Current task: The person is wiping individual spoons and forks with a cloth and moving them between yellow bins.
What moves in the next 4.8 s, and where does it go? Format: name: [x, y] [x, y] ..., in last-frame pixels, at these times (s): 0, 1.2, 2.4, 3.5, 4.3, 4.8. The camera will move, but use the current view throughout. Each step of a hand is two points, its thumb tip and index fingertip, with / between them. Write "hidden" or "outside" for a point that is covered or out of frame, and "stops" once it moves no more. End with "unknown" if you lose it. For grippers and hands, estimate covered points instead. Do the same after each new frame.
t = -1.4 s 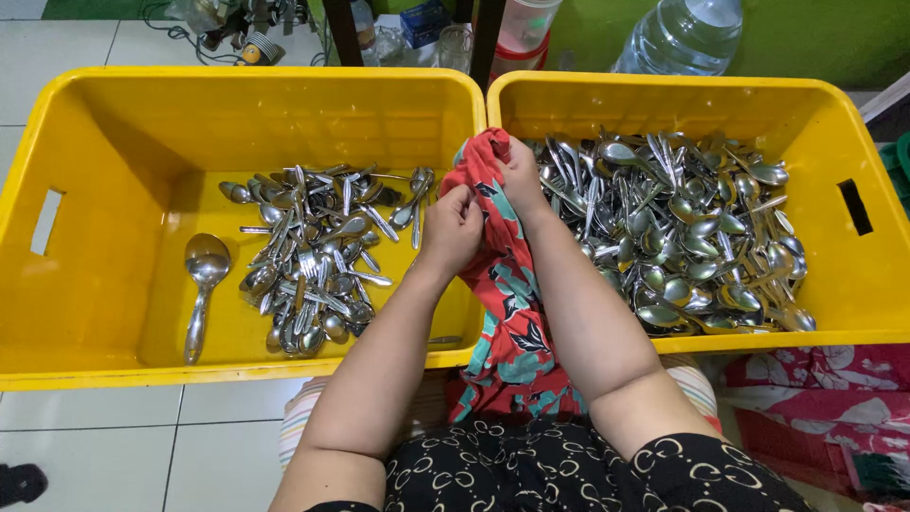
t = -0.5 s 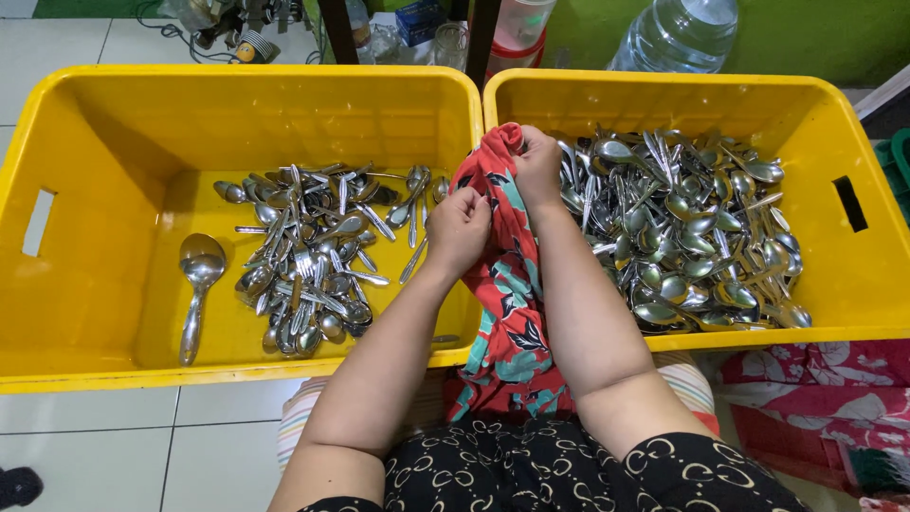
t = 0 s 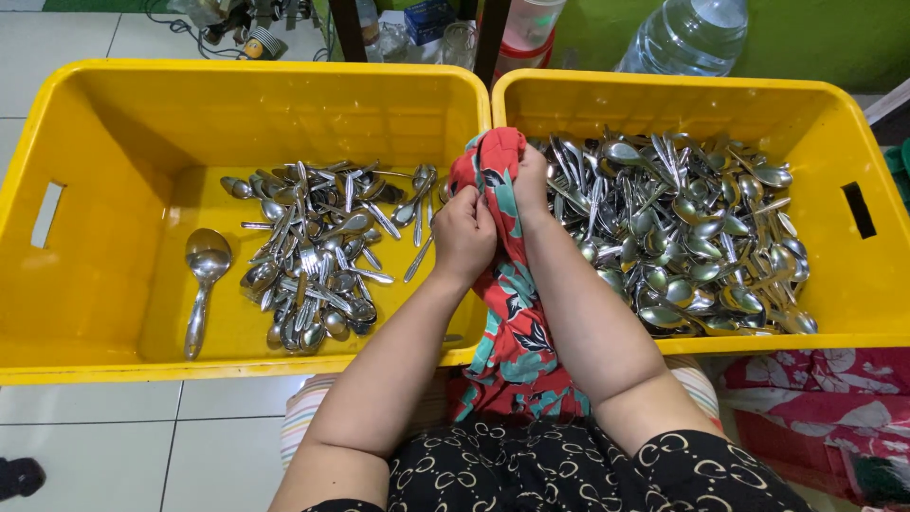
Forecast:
steel spoon: hidden hidden [508, 149] [523, 144] [441, 166] [434, 172]
left hand: [482, 199]/[484, 216] [487, 199]/[487, 217] [504, 194]/[490, 185] [482, 174]/[466, 165] [436, 159]/[440, 170] [417, 154]/[422, 165]
right hand: [494, 146]/[495, 154] [505, 136]/[505, 153] [523, 122]/[513, 124] [534, 131]/[516, 152] [450, 191]/[444, 183] [445, 202]/[435, 202]

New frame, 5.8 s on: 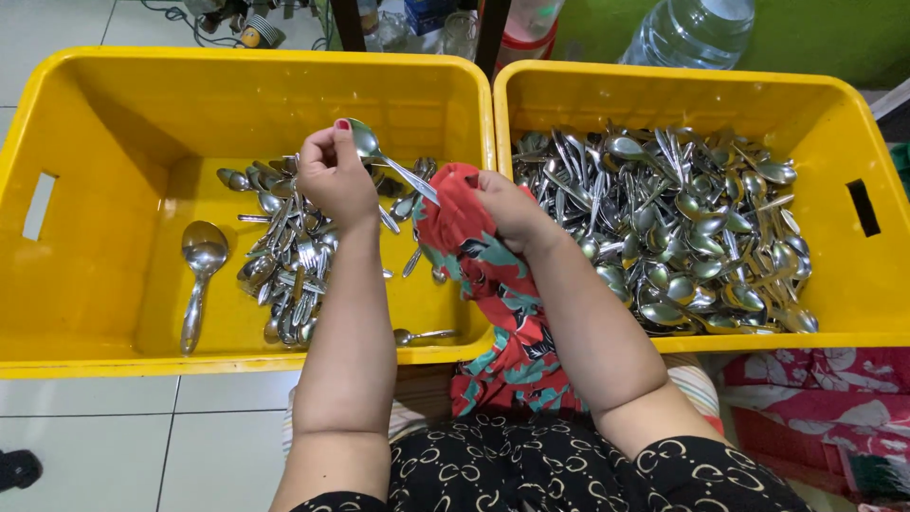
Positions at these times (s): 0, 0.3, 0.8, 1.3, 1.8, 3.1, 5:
red floral cloth: [500, 284] [501, 293] [505, 250] [534, 212] [511, 231] [507, 248] [571, 233]
left hand: [340, 123]/[347, 133] [357, 122]/[365, 133] [359, 133]/[374, 138] [477, 182]/[479, 195] [387, 146]/[388, 118] [445, 214]/[439, 186] [487, 194]/[474, 186]
right hand: [442, 185]/[438, 193] [439, 214]/[434, 211] [538, 120]/[495, 110] [583, 110]/[559, 98] [630, 98]/[622, 84] [561, 115]/[557, 115] [695, 129]/[680, 114]

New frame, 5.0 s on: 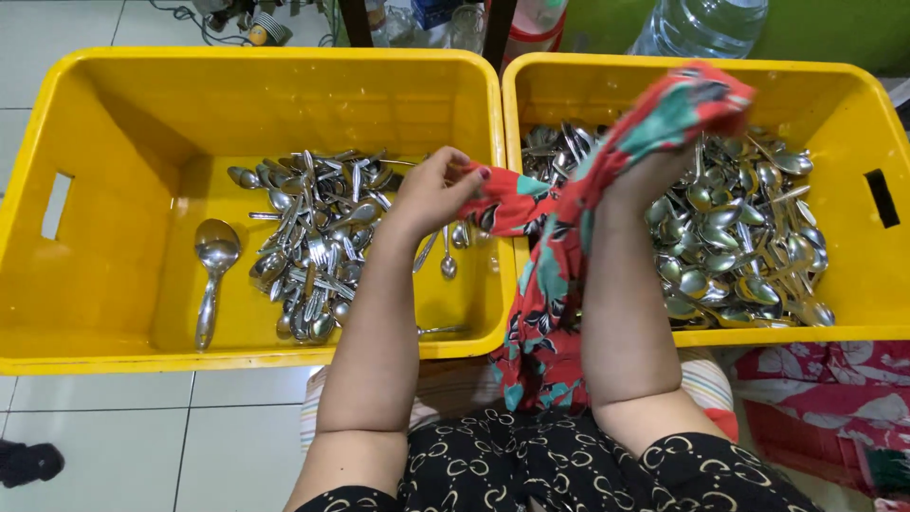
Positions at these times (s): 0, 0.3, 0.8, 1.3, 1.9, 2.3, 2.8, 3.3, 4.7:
red floral cloth: [569, 220] [548, 197] [598, 209] [638, 195] [607, 188] [594, 200] [538, 191] [518, 217] [507, 220]
left hand: [484, 183]/[470, 175] [505, 265]/[502, 239] [548, 276]/[531, 248] [561, 240]/[566, 210] [573, 209]/[580, 194] [552, 259]/[551, 236] [491, 225]/[497, 222] [411, 215]/[387, 217] [453, 245]/[447, 249]
right hand: [694, 112]/[678, 98] [679, 104]/[663, 92] [776, 158]/[770, 105] [810, 177]/[823, 116] [761, 135]/[755, 103] [725, 131]/[734, 109] [587, 158]/[615, 140] [561, 145]/[538, 127] [519, 149]/[504, 131]

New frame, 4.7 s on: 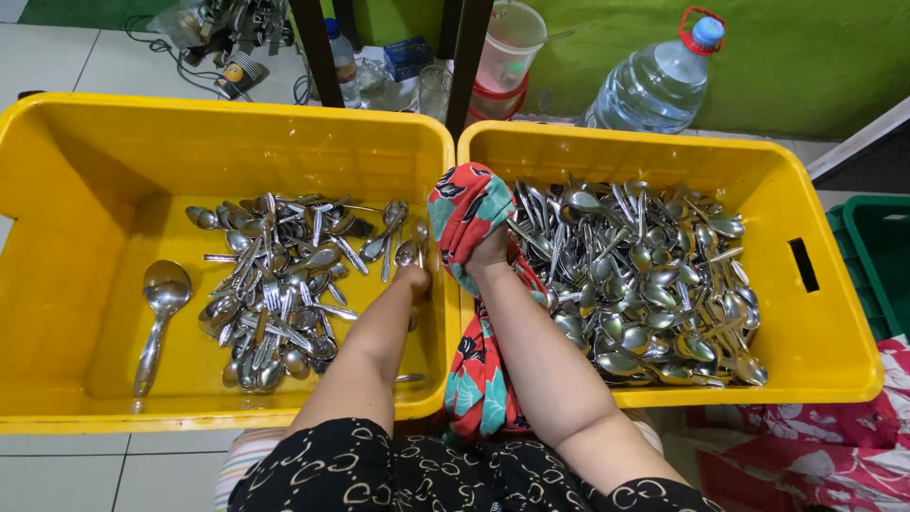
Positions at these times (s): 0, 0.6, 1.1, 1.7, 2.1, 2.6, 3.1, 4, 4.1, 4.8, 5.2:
red floral cloth: [469, 270] [476, 286] [475, 282] [479, 279] [480, 278] [487, 281] [492, 290] stops
left hand: [426, 285]/[421, 287] [427, 282]/[425, 300] [397, 263]/[389, 267] [440, 307]/[430, 292] [447, 286]/[436, 286] [470, 257]/[476, 263] [473, 261]/[474, 262] [468, 258]/[466, 261] [468, 256]/[466, 260] [463, 250]/[458, 259] [454, 245]/[446, 254]
right hand: [482, 204]/[470, 187] [481, 207]/[470, 190] [474, 210]/[467, 196] [466, 209]/[463, 199] [461, 207]/[463, 201] [475, 201]/[482, 198] [497, 193]/[487, 193] [498, 196]/[492, 184] [498, 197]/[490, 184] [510, 182]/[514, 179] [490, 192]/[501, 183]

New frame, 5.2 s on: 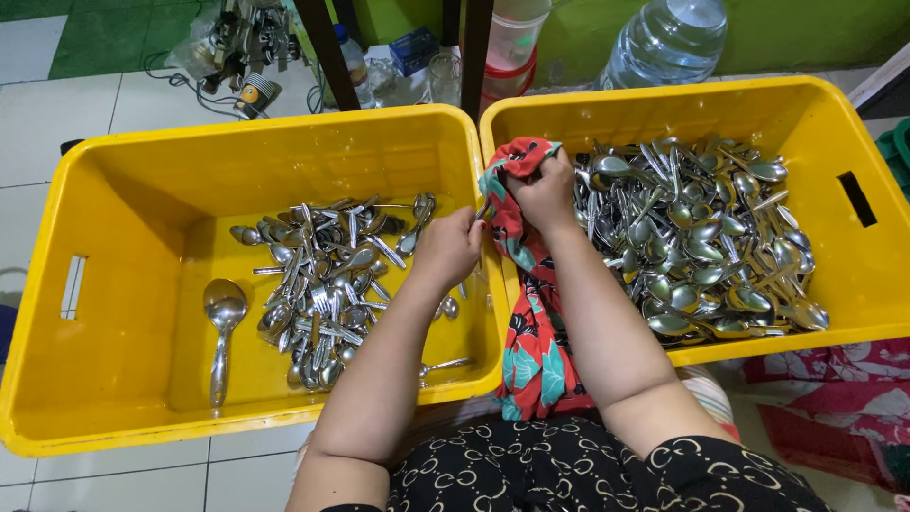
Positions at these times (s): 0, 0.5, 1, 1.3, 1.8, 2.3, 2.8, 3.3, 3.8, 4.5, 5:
steel spoon: [489, 205] [491, 204] [491, 205] [491, 204] [493, 204] [497, 205] [500, 200] [504, 180] [511, 182] [518, 188] [506, 175]
left hand: [478, 225]/[471, 235] [481, 226]/[471, 235] [477, 227]/[466, 231] [479, 226]/[468, 229] [476, 228]/[465, 230] [482, 226]/[471, 230] [491, 222]/[479, 231] [494, 217]/[483, 226] [496, 219]/[488, 229] [502, 222]/[494, 231] [493, 216]/[486, 224]
right hand: [506, 168]/[517, 157] [503, 170]/[511, 168] [490, 181]/[495, 175] [507, 164]/[511, 165] [495, 185]/[499, 176] [524, 162]/[524, 162] [543, 151]/[551, 158] [525, 147]/[536, 161] [542, 146]/[546, 158] [569, 144]/[572, 163] [516, 174]/[535, 184]

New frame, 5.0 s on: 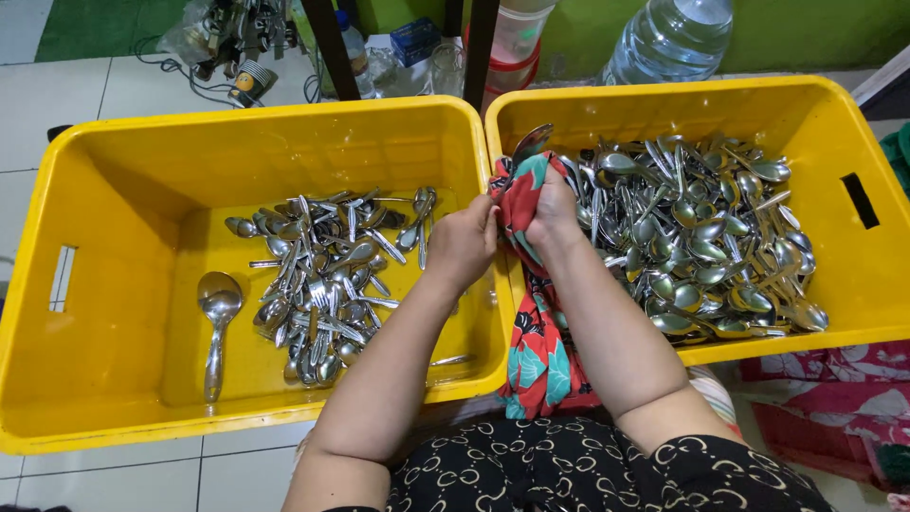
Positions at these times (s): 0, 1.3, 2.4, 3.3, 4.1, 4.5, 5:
steel spoon: [510, 171] [511, 198] stops
right hand: [520, 170]/[540, 180] [524, 179]/[522, 163] [535, 158]/[538, 159] [538, 163]/[545, 153] [543, 151]/[550, 147] stops

